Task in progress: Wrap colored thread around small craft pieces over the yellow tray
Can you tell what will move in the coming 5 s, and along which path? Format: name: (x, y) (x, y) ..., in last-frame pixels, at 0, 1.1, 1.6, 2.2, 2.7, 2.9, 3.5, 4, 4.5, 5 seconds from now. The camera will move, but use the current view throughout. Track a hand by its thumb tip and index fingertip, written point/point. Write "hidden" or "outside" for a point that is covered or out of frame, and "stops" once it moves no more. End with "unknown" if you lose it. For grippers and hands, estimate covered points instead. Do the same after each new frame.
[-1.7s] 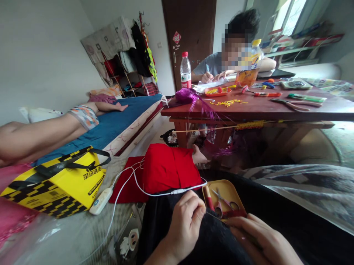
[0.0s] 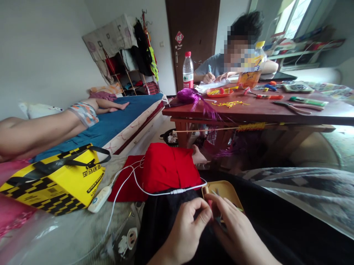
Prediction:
thin thread-wrapped wire: (212, 211) (210, 210) (207, 211) (207, 205) (211, 206) (211, 210) (220, 222) (218, 223) (219, 222) hidden
left hand: (213, 207)/(211, 220) (207, 200)/(207, 215) (206, 200)/(206, 215) (202, 199)/(205, 207) (205, 202)/(207, 210) (210, 207)/(210, 213) (217, 214)/(216, 224) (218, 216)/(217, 225) (217, 216)/(216, 224) (214, 214)/(212, 215)
right hand: (217, 215)/(205, 199) (218, 214)/(212, 216) (214, 213)/(211, 205) (215, 208)/(212, 215) (222, 210)/(221, 206) (218, 214)/(216, 213) (228, 225)/(227, 217) (225, 223)/(224, 224) (224, 225)/(223, 223) (246, 199)/(243, 199)

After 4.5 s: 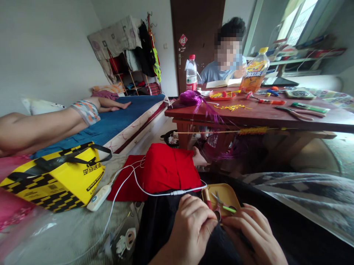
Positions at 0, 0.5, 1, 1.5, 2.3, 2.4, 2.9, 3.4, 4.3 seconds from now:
red lighter: hidden (236, 219) (233, 216) (231, 212) (230, 214) (232, 213) (214, 220) (207, 228) (224, 220)
thin thread-wrapped wire: (220, 224) hidden hidden hidden hidden hidden (192, 215) (193, 221) hidden
left hand: (218, 218)/(217, 226) (216, 215)/(213, 217) (205, 204)/(205, 221) (206, 211)/(210, 239) (205, 214)/(209, 241) (205, 214)/(209, 242) (183, 191)/(188, 216) (184, 192)/(189, 216) (196, 206)/(198, 233)
right hand: (225, 227)/(224, 225) (247, 202)/(244, 202) (232, 213)/(224, 213) (222, 213)/(213, 197) (221, 216)/(212, 199) (223, 214)/(213, 197) (202, 227)/(199, 224) (197, 232)/(194, 237) (212, 218)/(208, 193)

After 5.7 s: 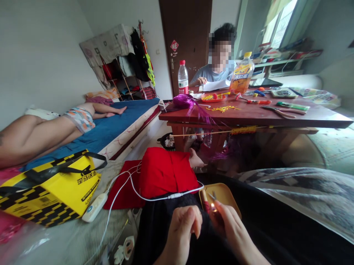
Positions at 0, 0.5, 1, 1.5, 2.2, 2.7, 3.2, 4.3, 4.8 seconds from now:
red lighter: (216, 216) (216, 216) (217, 216) (229, 189) (218, 205) stops
thin thread-wrapped wire: hidden hidden hidden hidden hidden hidden hidden (209, 205) (214, 237)
small yellow craft strip: hidden hidden hidden hidden hidden hidden (234, 98) (209, 200) (212, 201)
left hand: (192, 207)/(195, 239) (192, 207)/(195, 240) (192, 207)/(195, 240) (190, 202)/(191, 233) (190, 192)/(192, 219) unknown
right hand: (218, 201)/(213, 218) (218, 203)/(212, 218) (216, 205)/(209, 215) (225, 192)/(226, 198) (237, 117)/(239, 116) (232, 103)/(233, 105) (231, 103)/(231, 105) (213, 208)/(212, 210) (214, 221)/(214, 230)

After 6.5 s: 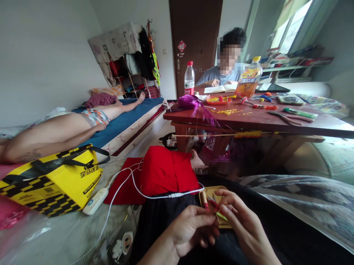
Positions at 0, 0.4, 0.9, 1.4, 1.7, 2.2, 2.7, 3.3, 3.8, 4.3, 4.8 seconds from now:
thin thread-wrapped wire: (215, 215) (214, 217) (216, 219) (218, 220) (216, 219) hidden hidden (212, 205) hidden hidden hidden
small yellow craft strip: (217, 209) (218, 207) (222, 212) (223, 210) (217, 210) (217, 206) (224, 216) (211, 200) hidden hidden hidden
left hand: (217, 215)/(218, 226) (215, 213)/(215, 222) (217, 218)/(219, 228) (222, 218)/(218, 223) (219, 215)/(215, 221) (211, 216)/(214, 216) (213, 226)/(216, 225) (218, 208)/(220, 214) (216, 208)/(216, 208) (214, 211)/(221, 217) (216, 198)/(211, 201)
right hand: (223, 205)/(220, 209) (232, 212)/(234, 203) (221, 211)/(219, 219) (218, 209)/(218, 221) (231, 218)/(225, 205) (227, 237)/(207, 217) (249, 252)/(218, 237) (212, 198)/(208, 206) (210, 199)/(206, 204) (205, 188)/(209, 198) (225, 211)/(214, 209)

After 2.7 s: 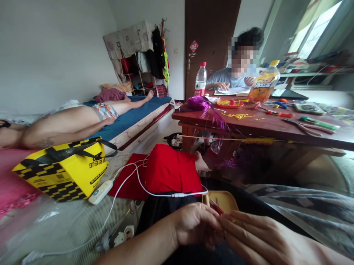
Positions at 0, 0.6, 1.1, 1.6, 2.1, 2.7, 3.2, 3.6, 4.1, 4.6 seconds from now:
thin thread-wrapped wire: hidden (218, 208) hidden hidden hidden (221, 201) (223, 200) (225, 200) (227, 199) hidden
small yellow craft strip: (231, 220) (217, 202) hidden hidden hidden (219, 196) (219, 191) (222, 192) (227, 193) hidden
left hand: (219, 229)/(222, 228) (225, 211)/(227, 217) (223, 210)/(222, 211) (221, 214)/(227, 221) (223, 200)/(217, 203) (218, 204)/(224, 213) (221, 207)/(226, 212) (229, 208)/(225, 210) (222, 207)/(228, 214) (223, 206)/(229, 214)
right hand: (257, 259)/(223, 240) (219, 200)/(214, 208) (217, 201)/(212, 206) (212, 190)/(215, 200) (234, 215)/(221, 211) (217, 192)/(219, 203) (218, 187)/(222, 197) (237, 220)/(223, 217) (224, 187)/(227, 201) (222, 188)/(225, 199)

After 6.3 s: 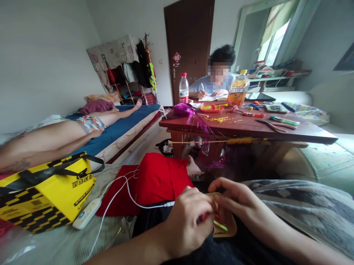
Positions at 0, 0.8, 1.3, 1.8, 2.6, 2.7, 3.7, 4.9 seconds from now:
thin thread-wrapped wire: hidden hidden (215, 214) (216, 220) hidden hidden (209, 218) (206, 219)
small yellow craft strip: (213, 199) (216, 202) (214, 211) (218, 220) hidden hidden (209, 212) (207, 211)
left hand: (214, 216)/(218, 222) (214, 223)/(219, 229) (216, 219)/(218, 227) (216, 222)/(215, 222) (208, 210)/(212, 218) (208, 210)/(211, 218) (206, 218)/(209, 222) (206, 223)/(203, 222)
right hand: (212, 199)/(212, 206) (210, 200)/(213, 210) (213, 206)/(216, 221) unknown

